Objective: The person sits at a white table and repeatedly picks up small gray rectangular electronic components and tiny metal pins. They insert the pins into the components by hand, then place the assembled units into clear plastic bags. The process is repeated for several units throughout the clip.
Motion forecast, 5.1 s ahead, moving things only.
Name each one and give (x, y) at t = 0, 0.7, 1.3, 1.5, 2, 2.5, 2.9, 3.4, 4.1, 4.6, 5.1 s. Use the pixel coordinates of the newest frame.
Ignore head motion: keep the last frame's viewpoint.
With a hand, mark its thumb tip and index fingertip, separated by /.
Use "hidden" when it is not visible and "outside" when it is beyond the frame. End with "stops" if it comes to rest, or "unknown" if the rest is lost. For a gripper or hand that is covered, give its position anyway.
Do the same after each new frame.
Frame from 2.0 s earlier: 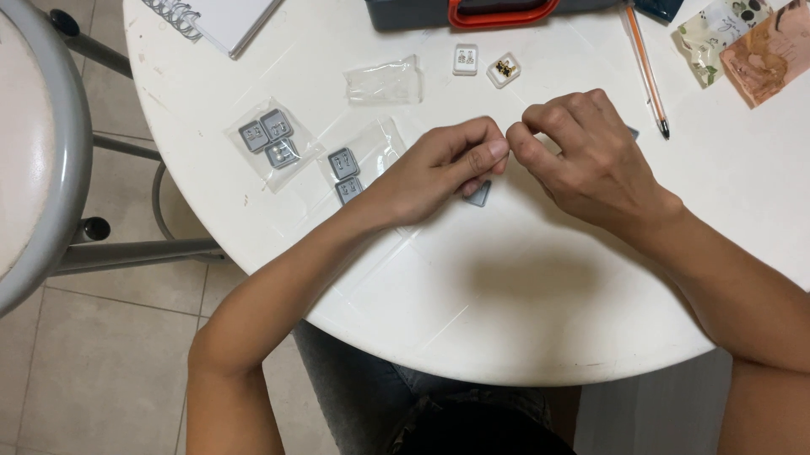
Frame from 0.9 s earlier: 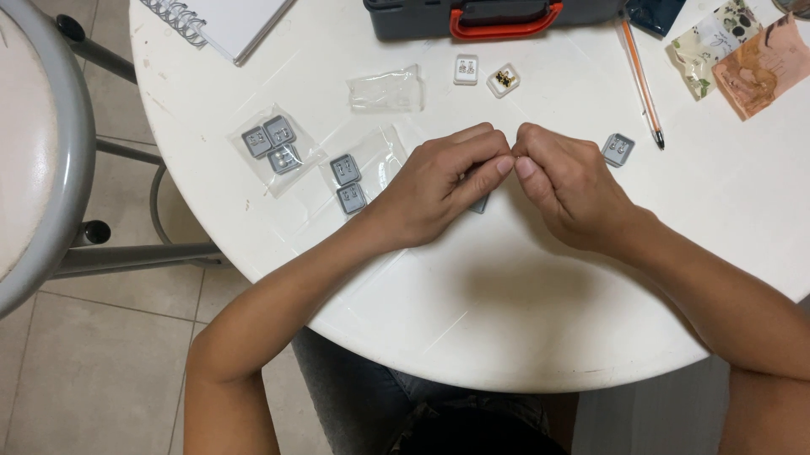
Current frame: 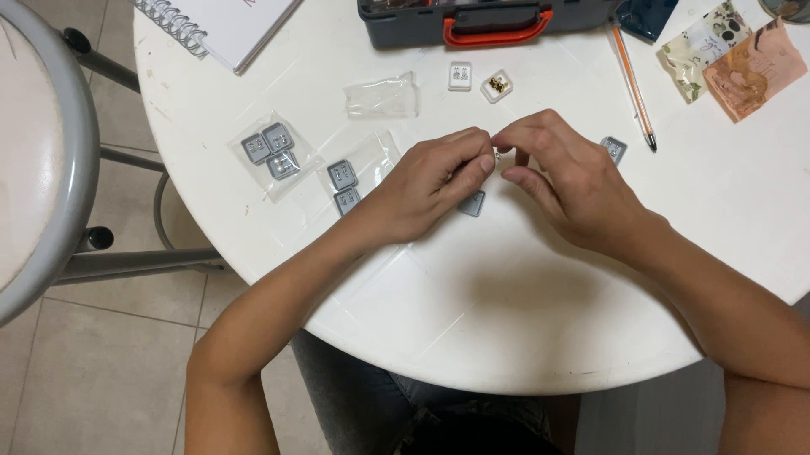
tiny metal stud pin: (497, 157) hidden hidden hidden (537, 164) (520, 168) (513, 170) (507, 171) (507, 176) stops
left hand: (491, 159)/(478, 184) (499, 173)/(486, 177) (496, 165)/(481, 186) (499, 174)/(486, 184) (468, 125)/(488, 145) (494, 152)/(516, 145) (497, 159)/(530, 143) (494, 164)/(531, 146) (498, 164)/(530, 149) (498, 179)/(525, 160) (497, 177)/(524, 155)
right hand: (508, 169)/(499, 140) (513, 155)/(520, 187) (500, 168)/(508, 174) (512, 153)/(520, 195) (530, 163)/(553, 196) (526, 172)/(526, 183) (522, 178)/(516, 189) (511, 174)/(522, 185) (509, 176)/(519, 182) (517, 179)/(518, 195) (521, 179)/(519, 192)

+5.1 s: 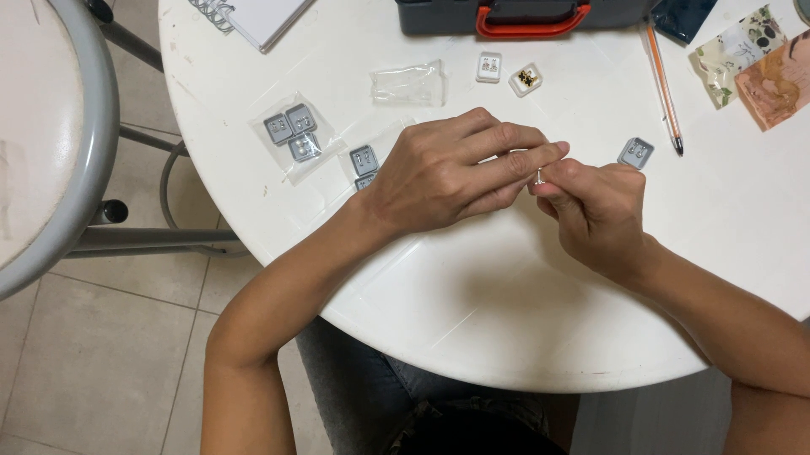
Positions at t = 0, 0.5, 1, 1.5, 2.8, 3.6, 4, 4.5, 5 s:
small gray square case: (499, 199) (499, 199) (499, 199) (499, 199) (499, 199) (499, 199) (499, 199) (517, 198) (517, 175)
tiny metal stud pin: (538, 177) (544, 178) (539, 170) (538, 173) (538, 187) (548, 152) (533, 146) (556, 127) (535, 165)
left hand: (532, 171)/(561, 150) (527, 159)/(553, 157) (532, 160)/(565, 147) (525, 162)/(555, 155) (528, 175)/(557, 162) (543, 145)/(549, 142) (484, 212)/(498, 175) (504, 219)/(540, 190) (520, 188)/(510, 165)
right hand: (548, 175)/(544, 189) (546, 183)/(549, 191) (546, 175)/(537, 185) (546, 182)/(539, 188) (550, 188)/(546, 209) (539, 151)/(558, 144) (531, 145)/(543, 139) (553, 126)/(569, 121) (535, 168)/(543, 155)

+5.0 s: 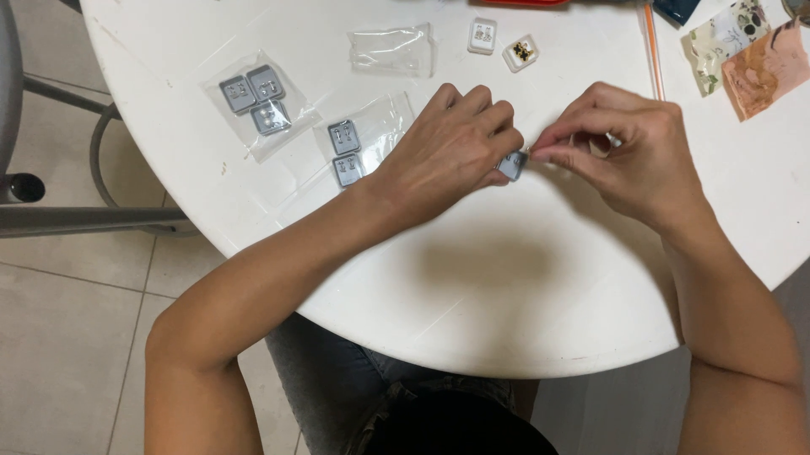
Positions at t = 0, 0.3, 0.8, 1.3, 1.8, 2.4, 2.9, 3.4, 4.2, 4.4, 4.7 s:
small gray square case: (511, 164) (506, 151) (506, 150) (504, 150) (506, 151) (506, 154) (507, 154) (510, 155) (505, 145) stops
tiny metal stud pin: (528, 153) (508, 153) hidden hidden hidden hidden hidden hidden hidden hidden hidden
left hand: (507, 175)/(499, 151) (514, 169)/(482, 141) (516, 169)/(482, 143) (513, 169)/(485, 140) (514, 169)/(484, 139) (515, 159)/(485, 143) (513, 150)/(485, 143) (518, 153)/(486, 142) (486, 168)/(467, 141) (451, 99)/(450, 86) (477, 136)/(460, 114)
right hand: (528, 156)/(537, 143) (512, 149)/(513, 144) (538, 147)/(515, 151) (520, 145)/(516, 146) (532, 129)/(528, 145) (543, 132)/(533, 152) (550, 131)/(538, 155) (537, 134)/(532, 147) (510, 82)/(512, 70) (495, 92)/(490, 87) (495, 112)/(486, 110)

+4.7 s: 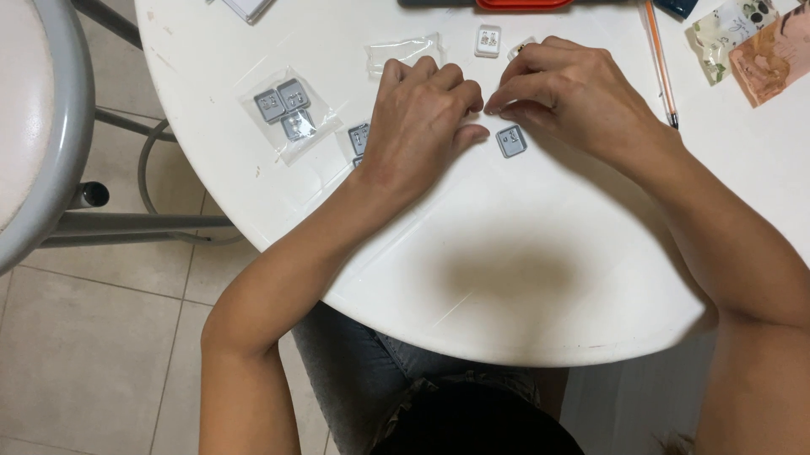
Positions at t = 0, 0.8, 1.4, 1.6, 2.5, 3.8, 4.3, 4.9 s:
small gray square case: (511, 140) (511, 140) (508, 138) (509, 139) (511, 133) (502, 79) stops
small gray square case: (359, 138) (359, 138) (359, 138) (359, 138) (359, 138) (372, 158) (383, 175) (414, 208)
small gray square case: (366, 167) (366, 167) (366, 167) (366, 167) (366, 167) (374, 193) (380, 210) (394, 251)
clear plastic bag: (359, 136) (359, 136) (359, 136) (359, 136) (359, 136) (383, 207) (387, 232) (402, 265)
tiny metal stud pin: (486, 111) (496, 98) (506, 139) (506, 140) hidden hidden hidden hidden
left hand: (484, 133)/(467, 113) (493, 110)/(483, 95) (516, 154)/(489, 126) (517, 155)/(489, 127) (515, 145)/(494, 123) (404, 201)/(353, 135) (416, 219)/(362, 165) (429, 272)/(403, 186)
right hand: (499, 110)/(490, 108) (499, 99)/(506, 90) (511, 128)/(512, 129) (511, 126)/(512, 129) (512, 119)/(515, 109) (461, 152)/(445, 137) (487, 144)/(456, 180) (445, 211)/(427, 208)

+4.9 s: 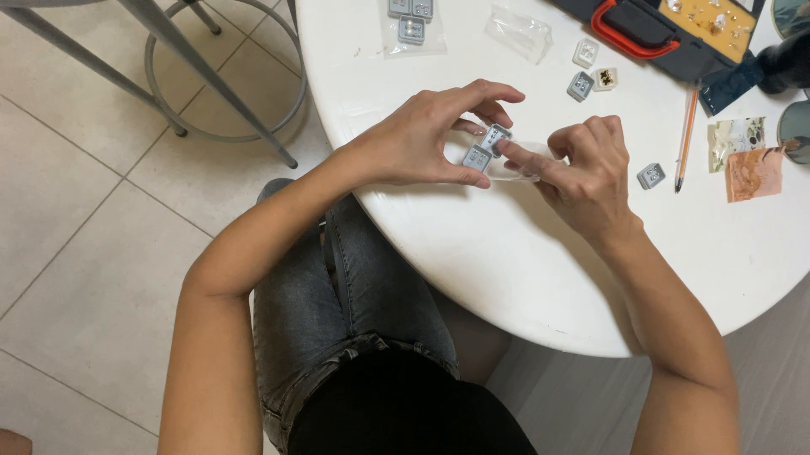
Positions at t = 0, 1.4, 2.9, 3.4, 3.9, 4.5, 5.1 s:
small gray square case: (496, 139) (542, 169) (575, 128) (626, 102) stops
small gray square case: (476, 159) hidden (479, 49) stops
clear plastic bag: (509, 154) hidden (497, 60) stops
tiny metal stud pin: hidden hidden (607, 124) (623, 152) (625, 149) (625, 144) (621, 133)
right hand: (512, 157)/(505, 145) (573, 156)/(573, 155) (614, 124)/(617, 124) (617, 160)/(616, 157) (631, 149)/(606, 181) (631, 147)/(618, 157) (636, 137)/(618, 143)

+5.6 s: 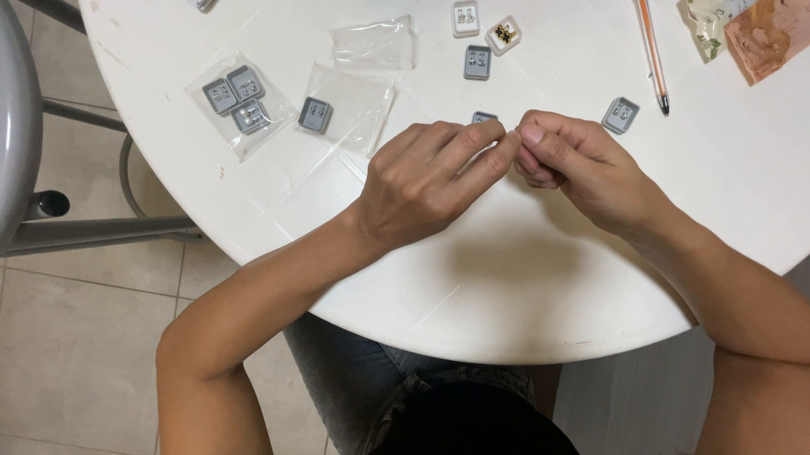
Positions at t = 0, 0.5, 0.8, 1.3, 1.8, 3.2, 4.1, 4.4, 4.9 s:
tiny metal stud pin: (518, 131) (513, 141) (514, 132) hidden hidden (512, 145) (516, 149) (548, 109) (524, 157)
left hand: (493, 132)/(509, 137) (503, 141)/(497, 150) (502, 132)/(502, 140) (479, 118)/(508, 129) (503, 141)/(506, 147) (515, 150)/(508, 128) (485, 140)/(483, 154) (489, 101)/(507, 110) (499, 120)/(519, 113)
right hand: (530, 129)/(544, 170) (525, 139)/(521, 140) (528, 127)/(522, 127) (522, 127)/(531, 171) (520, 141)/(529, 162) (527, 132)/(539, 168) (525, 139)/(534, 173) (563, 112)/(556, 136) (527, 164)/(537, 162)

